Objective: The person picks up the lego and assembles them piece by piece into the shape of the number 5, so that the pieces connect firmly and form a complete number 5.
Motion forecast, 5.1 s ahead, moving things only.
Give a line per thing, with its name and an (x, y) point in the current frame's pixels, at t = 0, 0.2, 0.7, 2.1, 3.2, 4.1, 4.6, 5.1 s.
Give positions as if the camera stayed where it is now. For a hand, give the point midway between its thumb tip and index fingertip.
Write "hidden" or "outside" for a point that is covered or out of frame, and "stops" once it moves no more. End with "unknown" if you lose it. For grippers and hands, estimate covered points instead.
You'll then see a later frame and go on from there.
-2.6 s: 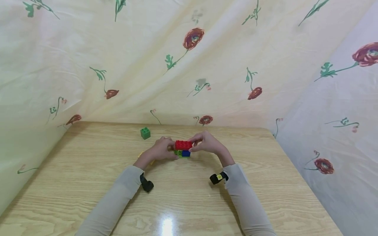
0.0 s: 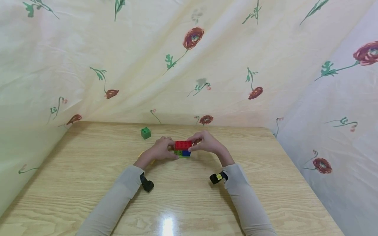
left hand: (186, 154) (185, 154) (185, 154) (185, 154) (186, 153) (180, 144) (162, 128) (154, 129)

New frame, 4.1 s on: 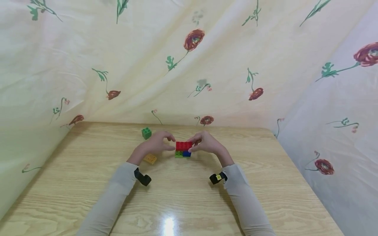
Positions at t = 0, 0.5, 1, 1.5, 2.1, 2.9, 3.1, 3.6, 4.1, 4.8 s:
dark green square lego brick: (146, 133) (146, 133) (146, 132) (147, 133) (147, 133) (146, 133) (146, 133) (148, 130) (155, 125) (169, 128)
left hand: (181, 145) (163, 128) (155, 130) (153, 134) (152, 137) (151, 136) (151, 136) (153, 134) (159, 129) (174, 131)

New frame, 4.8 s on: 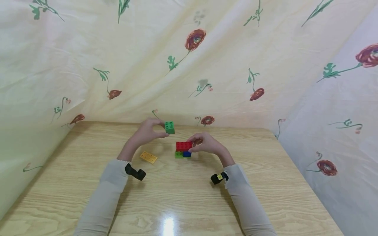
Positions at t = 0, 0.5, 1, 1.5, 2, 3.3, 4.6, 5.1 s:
dark green square lego brick: (169, 128) (175, 131) (178, 135) (180, 138) (181, 139) stops
left hand: (175, 131) (181, 135) (183, 140) (183, 143) stops

